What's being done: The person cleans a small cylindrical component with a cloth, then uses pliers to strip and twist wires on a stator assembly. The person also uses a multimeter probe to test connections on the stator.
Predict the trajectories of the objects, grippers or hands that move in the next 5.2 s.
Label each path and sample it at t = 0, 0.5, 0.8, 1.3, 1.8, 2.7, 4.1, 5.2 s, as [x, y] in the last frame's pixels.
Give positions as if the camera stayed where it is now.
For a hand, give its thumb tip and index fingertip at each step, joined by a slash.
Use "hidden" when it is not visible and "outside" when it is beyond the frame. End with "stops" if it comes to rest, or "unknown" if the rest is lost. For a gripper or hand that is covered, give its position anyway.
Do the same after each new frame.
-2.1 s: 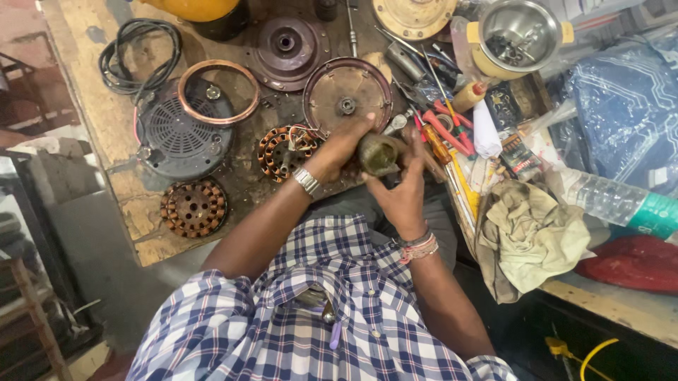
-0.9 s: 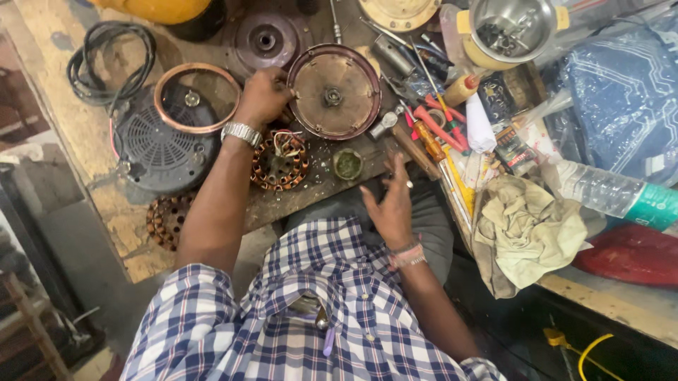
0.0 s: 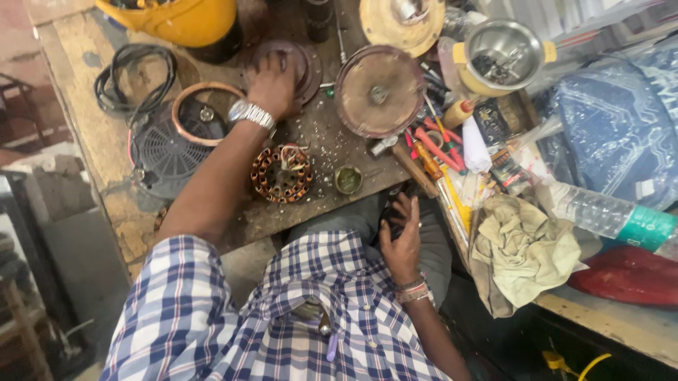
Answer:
small jar of green grease: [347, 180] [347, 180] [347, 180] [347, 180] [347, 180] [347, 180] [367, 158] [369, 178]
maroon motor housing with tan interior: [379, 91] [379, 91] [379, 91] [379, 91] [379, 91] [379, 91] [379, 91] [365, 145]
maroon domed motor cover: [284, 72] [282, 74] [283, 44] [345, 87] [336, 79] [271, 76] stops
left hand: [298, 104]/[287, 52] [297, 115]/[285, 46] [288, 60]/[270, 27] [281, 59]/[324, 56] [315, 56]/[315, 48] [339, 114]/[324, 69] [373, 177]/[348, 139] [373, 199]/[342, 160]
right hand: [384, 222]/[418, 194] [385, 225]/[416, 198] [388, 224]/[422, 197] [395, 163]/[434, 134] [401, 187]/[436, 158] [450, 159]/[479, 130] [452, 158]/[485, 132] [408, 165]/[446, 135]

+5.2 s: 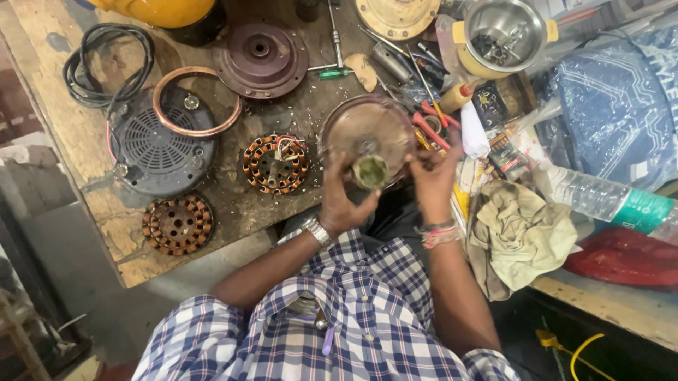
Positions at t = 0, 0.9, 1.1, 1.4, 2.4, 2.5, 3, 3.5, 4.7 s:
small jar of green grease: [370, 173] [340, 132] [344, 116] [344, 108] [351, 112] [351, 111] [358, 113] hidden hidden
small grey-green jar lid: hidden [355, 109] [354, 97] [353, 81] [365, 104] [365, 102] [367, 109] hidden hidden
maroon motor housing with tan interior: [367, 141] [353, 163] [353, 163] [353, 163] [353, 163] [353, 163] [353, 163] [353, 163] [353, 153]
left hand: [374, 195]/[342, 155] [352, 151]/[306, 117] [352, 136]/[307, 98] [353, 126]/[312, 85] [361, 132]/[338, 78] [361, 134]/[338, 78] [359, 139]/[353, 83] [383, 56]/[358, 2] [353, 218]/[359, 194]
right hand: [409, 158]/[450, 127] [370, 108]/[375, 77] [370, 95]/[372, 69] [366, 77]/[379, 27] [363, 124]/[382, 50] [362, 125]/[382, 46] [360, 132]/[378, 53] [400, 173]/[433, 137] [399, 202]/[431, 176]

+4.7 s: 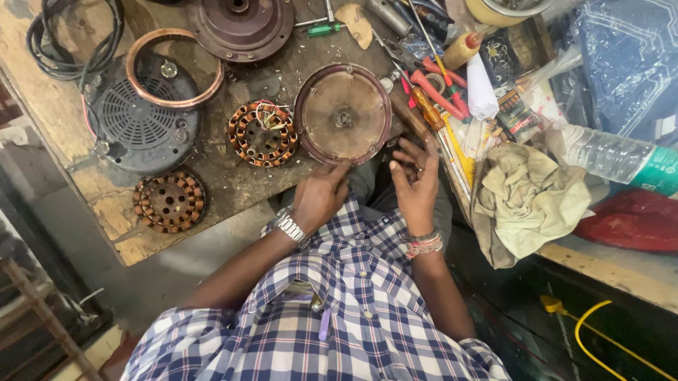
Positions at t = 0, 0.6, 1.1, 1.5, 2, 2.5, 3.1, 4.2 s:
maroon motor housing with tan interior: [343, 114] [336, 58] stops
pale yellow cloth: [532, 199] [532, 199] [439, 179] [434, 187] [471, 195] stops
dirty brown rag: [489, 238] [489, 238] [489, 238] [533, 189] [380, 145] [339, 158] [308, 131] [347, 131]
left hand: [345, 183]/[350, 157] [363, 153]/[359, 114] [408, 171]/[416, 145] [399, 192]/[412, 159] [366, 127]/[380, 113] [326, 122]/[334, 114] [289, 111]/[326, 99] [345, 117]/[347, 91]
right hand: [394, 165]/[427, 134] [517, 185]/[571, 172] [460, 214]/[487, 181] [565, 204]/[607, 188] [366, 174]/[372, 131] [335, 219]/[332, 161] [324, 170]/[320, 156] [391, 147]/[339, 127]

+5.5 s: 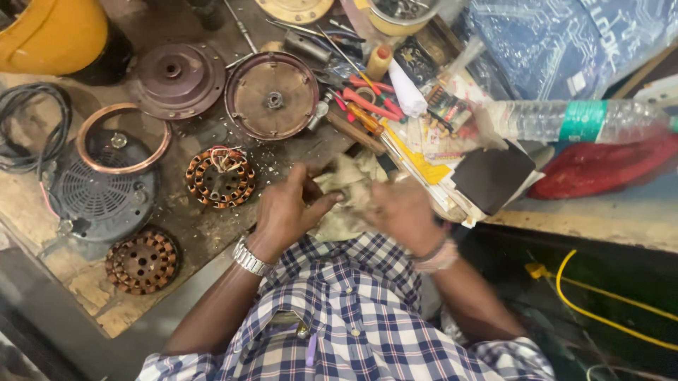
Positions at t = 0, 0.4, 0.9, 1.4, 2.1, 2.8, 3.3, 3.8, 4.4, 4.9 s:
pale yellow cloth: [344, 217] [357, 197] [359, 197] [321, 205] [331, 205] [329, 171] [443, 175] [456, 174] stops
dirty brown rag: [358, 182] [529, 182] [518, 188] stops
left hand: [335, 203]/[316, 174] [331, 216]/[332, 202] [392, 224]/[385, 185] [322, 173]/[333, 179] [346, 195]/[336, 195] [312, 156]/[330, 150] [323, 191]/[331, 185] [215, 162]/[206, 146] [236, 195]/[217, 180] [232, 195]/[223, 181]
right hand: [358, 214]/[373, 188] [497, 204]/[499, 175] [378, 204]/[392, 175] [325, 221]/[325, 183] [313, 255]/[307, 209] [340, 209]/[338, 173] [446, 203]/[444, 179] [360, 200]/[352, 187] [322, 187]/[320, 171] [348, 148]/[350, 125]

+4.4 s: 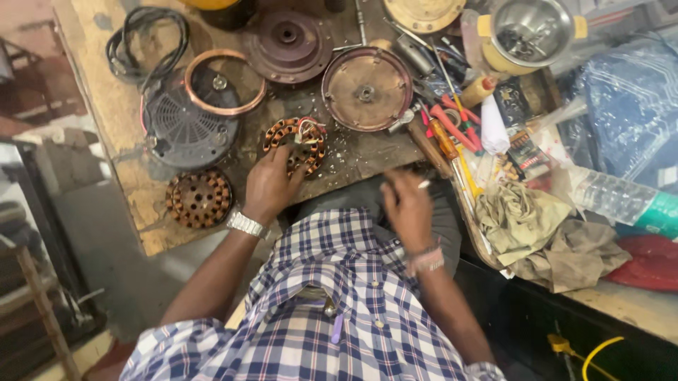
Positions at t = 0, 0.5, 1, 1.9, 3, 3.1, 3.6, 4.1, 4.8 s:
maroon motor housing with tan interior: [367, 89] [367, 89] [367, 89] [367, 89] [351, 66] [332, 59] [288, 45] stops
copper-wound stator with red and white leads: [295, 146] [301, 147] [298, 146] [298, 143] [323, 176] [326, 176] [357, 144] [374, 130] [372, 117]
hammer with wooden handle: [424, 143] [422, 143] [470, 124] [465, 139] stops
left hand: [304, 165]/[293, 146] [301, 164]/[298, 149] [300, 162]/[295, 149] [306, 152]/[297, 147] [329, 189]/[321, 181] [332, 187]/[324, 179] [364, 153]/[360, 142] [378, 122]/[376, 107] [390, 149]/[387, 136]
right hand: [384, 187]/[388, 171] [416, 159]/[428, 138] [467, 133]/[468, 115] [392, 124]/[411, 105] [380, 96]/[378, 99] [365, 88]/[364, 93] [418, 129]/[419, 118] [397, 151]/[409, 124] [401, 141]/[406, 120]

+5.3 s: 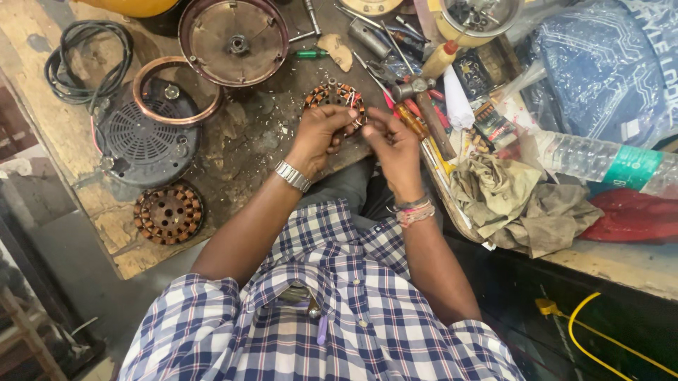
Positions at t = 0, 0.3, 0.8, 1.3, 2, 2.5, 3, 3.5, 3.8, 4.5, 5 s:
left hand: [353, 113]/[354, 115] [353, 109]/[352, 117] [351, 107]/[346, 119] [348, 105]/[356, 109] [352, 104]/[358, 108] [355, 139]/[361, 143] [359, 149]/[361, 145] [340, 144]/[331, 123] [341, 144]/[334, 122] [360, 140]/[366, 130] [359, 138]/[365, 127]
right hand: [370, 128]/[371, 113] [372, 125]/[376, 111] [393, 111]/[396, 106] [383, 121]/[389, 117] [360, 118]/[366, 113] [368, 149]/[370, 153] [377, 143]/[381, 135] [376, 143]/[377, 135] [363, 140]/[362, 132] [376, 132]/[384, 140] [371, 135]/[378, 135]

